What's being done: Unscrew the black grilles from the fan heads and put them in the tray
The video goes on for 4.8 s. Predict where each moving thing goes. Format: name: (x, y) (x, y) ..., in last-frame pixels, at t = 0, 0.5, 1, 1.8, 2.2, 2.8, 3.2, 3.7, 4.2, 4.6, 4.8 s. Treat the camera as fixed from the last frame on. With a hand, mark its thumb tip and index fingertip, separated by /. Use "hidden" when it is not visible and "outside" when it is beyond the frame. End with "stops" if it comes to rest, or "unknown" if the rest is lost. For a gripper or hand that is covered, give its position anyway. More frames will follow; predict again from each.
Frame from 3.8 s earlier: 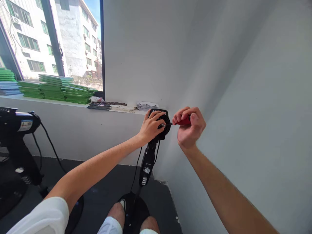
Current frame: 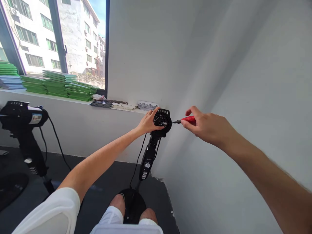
red-handled screwdriver: (184, 120) (185, 122) (183, 119) (183, 121) (184, 119) (185, 120) (185, 121) (183, 121) (184, 122) (181, 124) (180, 126)
right hand: (183, 119)/(189, 121) (179, 121)/(187, 123) (181, 120)/(187, 121) (180, 121)/(185, 121) (181, 119)/(188, 122) (183, 119)/(189, 122) (183, 120)/(190, 123) (182, 121)/(189, 123) (183, 119)/(192, 127) (177, 124)/(185, 124) (176, 126)/(185, 126)

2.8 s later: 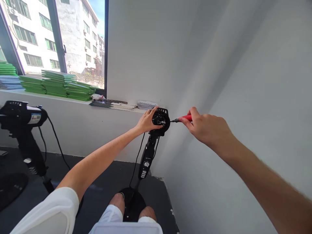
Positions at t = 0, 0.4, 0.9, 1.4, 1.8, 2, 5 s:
red-handled screwdriver: (183, 119) (183, 120) (182, 120) (182, 122) (179, 123) (179, 125) outside
left hand: (162, 126)/(158, 107) (161, 126)/(158, 107) (161, 126)/(158, 106) (161, 126)/(157, 107) (160, 126)/(157, 107) (161, 126)/(157, 106) outside
right hand: (181, 118)/(188, 121) (181, 119)/(188, 122) (180, 121)/(187, 122) (181, 118)/(190, 126) (176, 123)/(183, 123) (174, 126)/(183, 125) outside

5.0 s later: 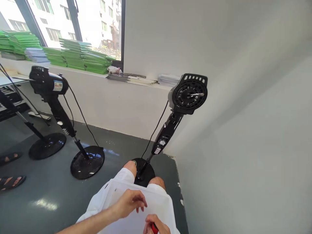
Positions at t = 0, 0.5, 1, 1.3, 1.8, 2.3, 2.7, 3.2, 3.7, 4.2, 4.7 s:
red-handled screwdriver: (155, 228) (180, 193) (215, 146) (242, 109) (230, 102) (222, 97) (225, 99) (237, 93) (256, 47) (241, 55) (232, 63)
left hand: (145, 205)/(144, 205) (145, 211)/(151, 199) (147, 176)/(156, 164) (171, 90)/(168, 82) (193, 82)/(196, 76) (196, 82)/(199, 77) (196, 91)/(202, 85) (199, 90)/(202, 87) (198, 89)/(201, 88) stops

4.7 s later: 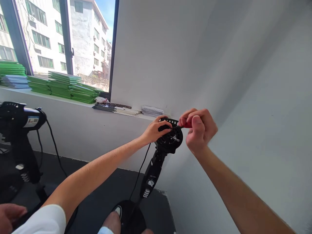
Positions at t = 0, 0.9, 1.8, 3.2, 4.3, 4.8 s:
red-handled screwdriver: (186, 125) (183, 129) (185, 126) (189, 131) (192, 128) (187, 125)
right hand: (195, 115)/(189, 124) (183, 131)/(185, 126) (184, 128)/(187, 125) (184, 128)/(189, 128) (185, 126)/(192, 131) (184, 126)/(190, 125)

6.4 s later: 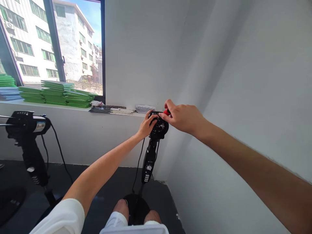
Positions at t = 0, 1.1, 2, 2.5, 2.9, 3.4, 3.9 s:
red-handled screwdriver: (166, 112) (169, 111) (169, 113) (170, 114) (177, 122) (184, 174) (190, 227)
left hand: (155, 119)/(159, 117) (154, 118)/(157, 116) (151, 117)/(157, 116) (151, 117)/(157, 116) (156, 116)/(155, 109) (160, 114)/(159, 112) (144, 147)/(144, 137)
right hand: (162, 113)/(167, 111) (166, 111)/(171, 111) (167, 112)/(172, 111) (167, 113)/(176, 113) (174, 122)/(183, 124) unknown

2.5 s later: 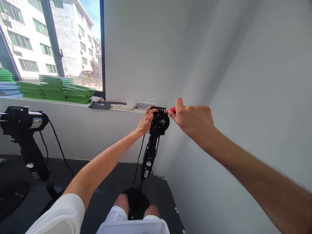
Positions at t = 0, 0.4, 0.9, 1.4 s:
red-handled screwdriver: (172, 110) (180, 118) (186, 173) (191, 225)
left hand: (152, 113)/(158, 112) (157, 113)/(156, 105) (161, 110)/(161, 108) (144, 144)/(145, 134)
right hand: (169, 109)/(179, 110) (177, 119)/(186, 121) unknown

